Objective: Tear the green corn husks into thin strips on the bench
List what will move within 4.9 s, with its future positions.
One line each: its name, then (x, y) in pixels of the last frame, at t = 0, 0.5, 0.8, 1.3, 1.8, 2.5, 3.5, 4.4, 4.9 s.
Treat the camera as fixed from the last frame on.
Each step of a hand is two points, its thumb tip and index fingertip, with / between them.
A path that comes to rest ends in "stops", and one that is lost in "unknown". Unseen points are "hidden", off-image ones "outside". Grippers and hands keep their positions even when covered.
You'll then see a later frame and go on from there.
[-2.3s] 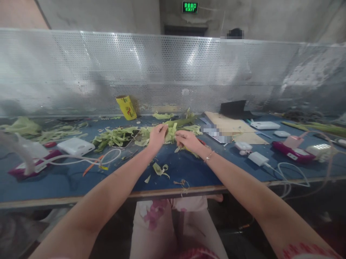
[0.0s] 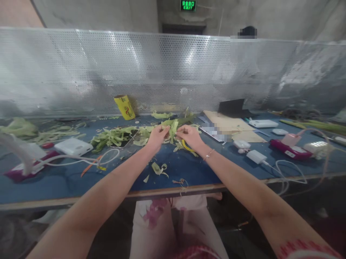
left hand: (171, 126)/(168, 131) (168, 125)/(166, 130) (172, 127)/(169, 130) (178, 135)/(171, 130) (174, 142)/(172, 128) (182, 139)/(177, 134) (178, 130)/(173, 137) (174, 129)/(171, 136) (177, 132)/(172, 137)
right hand: (175, 133)/(178, 132) (176, 135)/(174, 133) (178, 132)/(178, 130) (178, 133)/(178, 131) (182, 130)/(181, 126) (182, 127)/(183, 133) (187, 123)/(181, 127) (179, 128)/(176, 132) (187, 124)/(184, 129)

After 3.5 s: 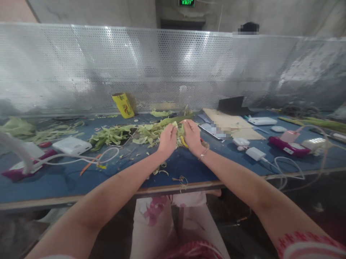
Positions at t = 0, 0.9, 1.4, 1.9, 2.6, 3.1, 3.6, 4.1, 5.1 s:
left hand: (178, 128)/(173, 135) (173, 127)/(170, 134) (176, 129)/(172, 135) (173, 127)/(170, 133) (170, 126)/(167, 133) (170, 124)/(166, 131) (171, 127)/(168, 132) (169, 124)/(166, 130) (173, 129)/(170, 133)
right hand: (186, 121)/(181, 125) (179, 126)/(176, 130) (187, 121)/(184, 126) (188, 120)/(186, 126) (177, 127)/(179, 132) (178, 132)/(178, 130) (180, 126)/(182, 127) (179, 132)/(179, 126) (178, 124)/(183, 133)

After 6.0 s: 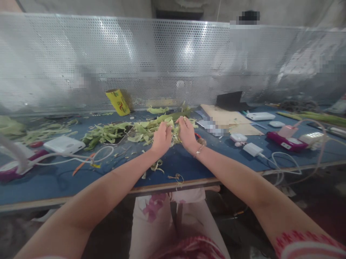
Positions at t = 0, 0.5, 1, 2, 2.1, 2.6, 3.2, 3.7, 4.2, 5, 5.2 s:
pale green corn husk piece: (173, 125) (172, 124) (169, 124) (169, 123) (170, 123) (171, 124) (172, 123) (173, 125) (167, 122) (167, 128) (166, 129)
left hand: (170, 128)/(169, 130) (168, 126)/(168, 129) (167, 124)/(165, 131) (166, 122)/(167, 125) (166, 121)/(167, 124) (169, 125)/(167, 130) (171, 126)/(168, 131) (170, 126)/(170, 126) (163, 122)/(163, 124) (163, 121)/(163, 128) (165, 122)/(163, 128)
right hand: (181, 117)/(179, 125) (182, 116)/(180, 124) (174, 121)/(174, 128) (180, 115)/(175, 121) (180, 116)/(175, 122) (175, 121)/(171, 126) (178, 119)/(175, 126) (184, 116)/(178, 121) (182, 115)/(181, 121) (172, 128)/(172, 128) (171, 130)/(170, 131)

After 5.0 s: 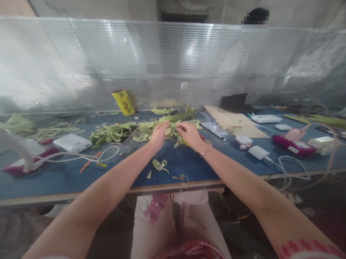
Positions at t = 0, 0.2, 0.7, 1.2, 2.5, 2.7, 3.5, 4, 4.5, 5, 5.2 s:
left hand: (168, 122)/(168, 128) (170, 122)/(168, 129) (173, 134)/(172, 136) (170, 136)/(170, 136) (171, 127)/(169, 132) (169, 125)/(166, 131) (169, 123)/(166, 129) (174, 133)/(173, 132) (177, 136)/(176, 132) (173, 126)/(171, 132) (172, 125)/(170, 131)
right hand: (176, 129)/(176, 128) (176, 131)/(175, 131) (178, 133)/(177, 135) (180, 133)/(178, 135) (174, 136)/(177, 140) (174, 135)/(176, 139) (175, 135)/(177, 138) (176, 134)/(177, 137) (176, 128)/(178, 130) stops

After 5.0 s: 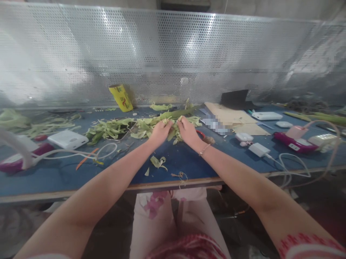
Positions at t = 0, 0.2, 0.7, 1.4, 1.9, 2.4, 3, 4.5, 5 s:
pale green corn husk piece: (175, 125) (174, 125) (175, 122) (175, 122) (174, 122) (174, 121) (174, 122) (167, 121) (169, 118)
left hand: (172, 122)/(170, 128) (171, 121)/(169, 128) (171, 125)/(173, 126) (171, 119)/(170, 126) (171, 117)/(169, 124) stops

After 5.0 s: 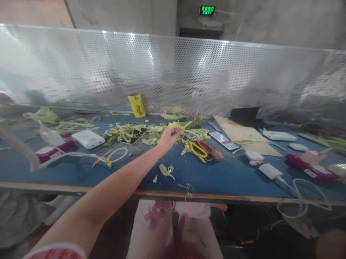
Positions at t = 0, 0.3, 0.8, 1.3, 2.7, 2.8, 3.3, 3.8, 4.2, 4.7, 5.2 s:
pale green corn husk piece: (181, 128) (181, 128) (184, 129) (181, 130) (182, 132) (182, 133) (182, 134) (184, 136) (185, 134) (189, 132) (191, 131)
left hand: (181, 133)/(180, 131) (181, 133)/(180, 131) (182, 135)/(182, 135) (183, 134)/(181, 136) (180, 130)/(178, 138) (180, 131)/(179, 140) (183, 132)/(179, 141) (186, 140)/(185, 143) (187, 142)/(187, 143) (188, 138)/(185, 140) (188, 137)/(184, 139)

